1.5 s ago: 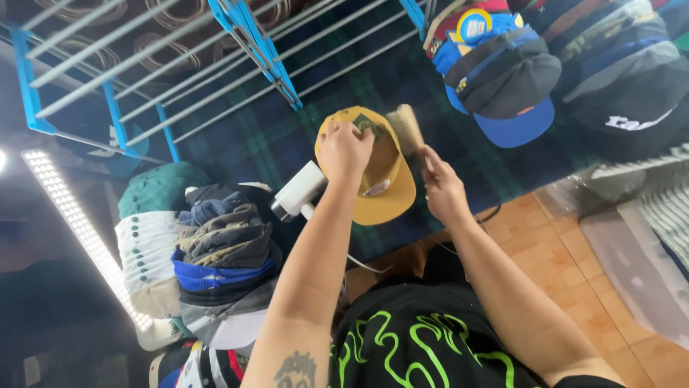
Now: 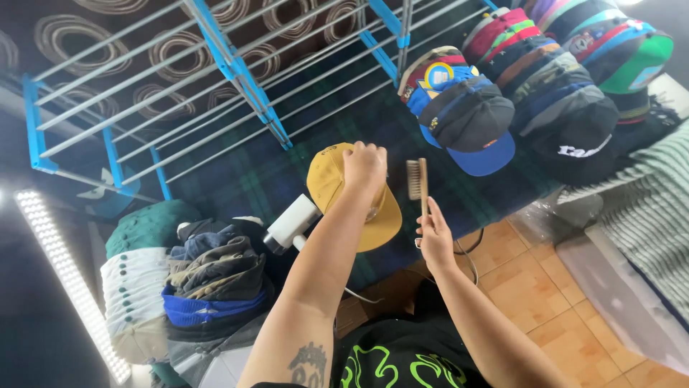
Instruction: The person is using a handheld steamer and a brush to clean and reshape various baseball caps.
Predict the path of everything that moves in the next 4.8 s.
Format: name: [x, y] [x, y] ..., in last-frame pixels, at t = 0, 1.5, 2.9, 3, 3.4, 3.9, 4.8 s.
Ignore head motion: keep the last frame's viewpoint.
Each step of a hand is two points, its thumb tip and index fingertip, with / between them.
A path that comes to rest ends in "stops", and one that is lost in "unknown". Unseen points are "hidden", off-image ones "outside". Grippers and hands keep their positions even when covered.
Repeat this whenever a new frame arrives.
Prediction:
wooden cleaning brush: [420, 188] [404, 177] [366, 147] [358, 174] [351, 171] [340, 188] [323, 211]
left hand: [377, 162]/[380, 160] [350, 171]/[361, 160] [342, 220]/[324, 200] [339, 222]/[327, 202] [354, 223]/[344, 197] [355, 228]/[327, 216] [349, 247]/[337, 239]
right hand: [427, 217]/[429, 200] [418, 205]/[418, 187] [396, 171]/[383, 153] [389, 186]/[373, 173] [384, 171]/[365, 164] [367, 168]/[351, 177] [328, 173]/[326, 199]

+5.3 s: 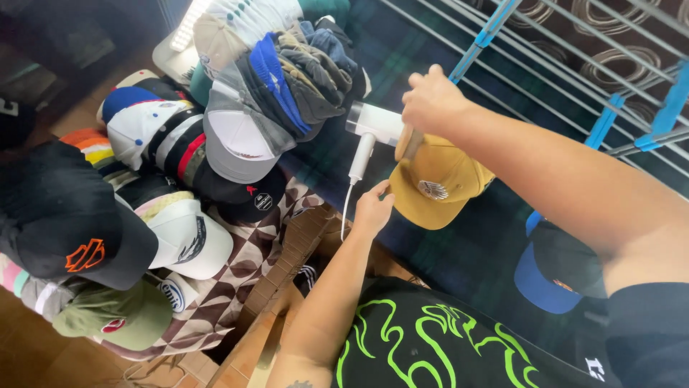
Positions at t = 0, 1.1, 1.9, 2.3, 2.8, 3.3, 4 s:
wooden cleaning brush: [408, 140] [423, 117] [477, 109] [443, 171] [492, 179] [432, 180] [416, 191]
left hand: [389, 195]/[388, 182] [395, 194]/[391, 183] [399, 191]/[391, 179] [403, 191]/[393, 177] [396, 173]/[396, 170] [389, 163]/[392, 170] [382, 156]/[391, 170]
right hand: [422, 122]/[423, 125] [438, 92]/[427, 108] [512, 117]/[492, 108] [485, 185]/[468, 176] [505, 216]/[517, 200] [439, 215]/[443, 197] [435, 223]/[429, 205]

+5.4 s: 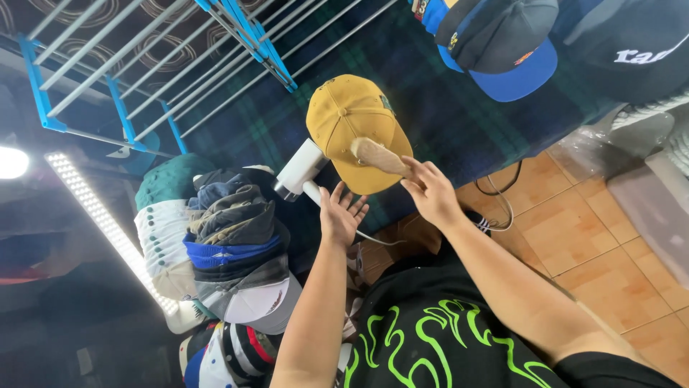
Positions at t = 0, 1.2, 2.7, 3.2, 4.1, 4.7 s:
wooden cleaning brush: [383, 158] [413, 141] [405, 121] [403, 120] [399, 168] [361, 175]
left hand: [320, 188]/[341, 183] [325, 178]/[342, 179] [390, 116]/[376, 91] [380, 115]/[373, 93] [354, 142]/[348, 120] [349, 135]/[342, 129]
right hand: [400, 181]/[401, 159] [406, 165]/[404, 163] [411, 150]/[415, 129] [409, 148]/[413, 126] [423, 198]/[413, 175] [369, 181]/[355, 175]

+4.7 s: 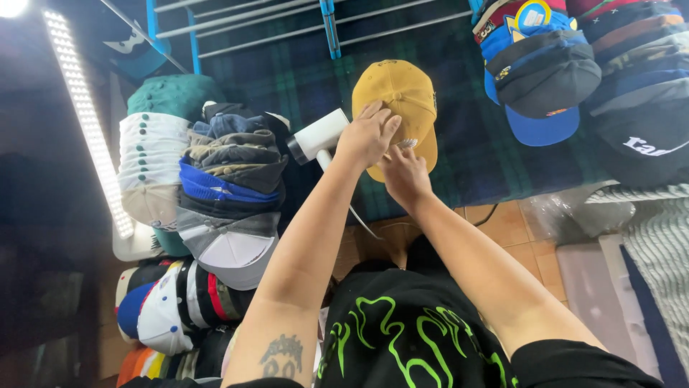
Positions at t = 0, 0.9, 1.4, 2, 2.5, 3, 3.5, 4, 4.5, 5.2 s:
wooden cleaning brush: [385, 162] [377, 172] [415, 168] [443, 158] [438, 167] [464, 142] [448, 151] [442, 149] [439, 129] [443, 158]
left hand: [402, 117]/[390, 110] [398, 110]/[387, 109] [402, 130]/[387, 120] [376, 176]/[359, 174] [390, 167]/[357, 154] [382, 170]/[361, 154] [379, 174]/[367, 167] [381, 172]/[371, 169] [382, 168]/[372, 167] [379, 165]/[368, 169]
right hand: [391, 170]/[380, 159] [394, 183]/[384, 181] [444, 162]/[431, 165] [476, 150]/[457, 150] [471, 174]/[455, 165] [462, 173]/[471, 153] [440, 182]/[452, 161] [425, 173]/[445, 159] [415, 154]/[439, 139] [427, 190]/[447, 169]

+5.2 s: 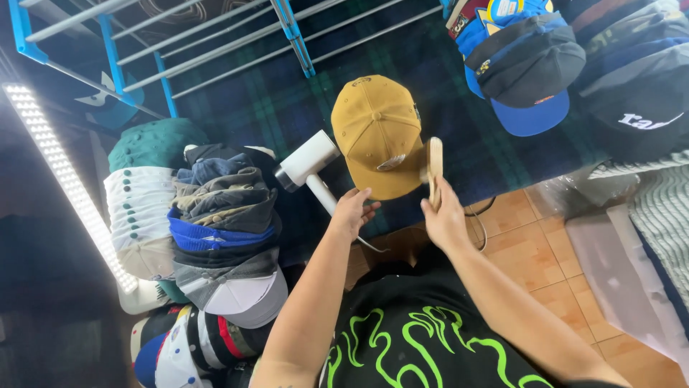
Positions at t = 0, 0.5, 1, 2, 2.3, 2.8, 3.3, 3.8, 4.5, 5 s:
wooden cleaning brush: [434, 168] [435, 134] [414, 87] [311, 112] [310, 136] [325, 141] [325, 101] [362, 62] [395, 63] [387, 125]
left hand: [370, 186]/[360, 188] [369, 189]/[360, 188] [355, 178]/[350, 181] [360, 187]/[349, 177] [366, 187]/[362, 182] [377, 195]/[378, 191] [378, 198]/[378, 194] [364, 185]/[365, 186] [366, 177]/[359, 177] [369, 181]/[357, 182]
right hand: [423, 203]/[439, 178] [445, 157]/[445, 142] [438, 96]/[430, 88] [323, 78]/[314, 94] [303, 96]/[310, 123] [305, 125]/[312, 127] [323, 65]/[330, 70] [382, 36]/[371, 50] [437, 60]/[417, 56] [427, 103]/[408, 110]

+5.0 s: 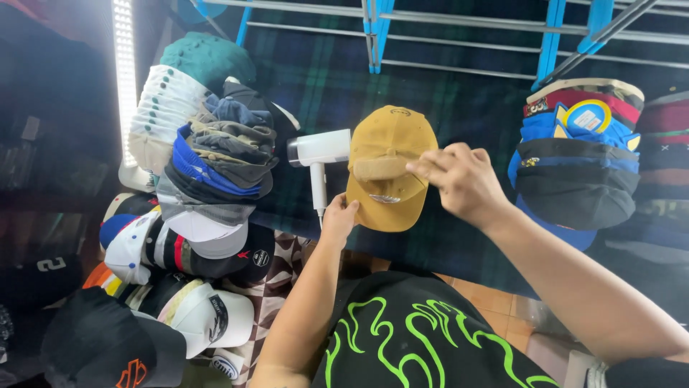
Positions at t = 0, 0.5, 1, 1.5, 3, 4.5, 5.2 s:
wooden cleaning brush: [388, 168] [460, 141] [472, 199] [481, 201] [475, 197] stops
white handheld steamer: [320, 149] [320, 149] [317, 150] [324, 141] [510, 178] [442, 121] [443, 104]
left hand: [357, 201]/[349, 193] [356, 202]/[348, 198] [325, 196]/[304, 188] [334, 184]/[325, 183] [426, 230]/[428, 206] [384, 203]/[383, 171] [395, 188]/[372, 149]
right hand: [433, 170]/[413, 166] [471, 179]/[474, 159] [476, 224]/[482, 216] [473, 234]/[491, 225] [466, 191]/[461, 203] [435, 159]/[470, 135] [437, 141]/[470, 119]

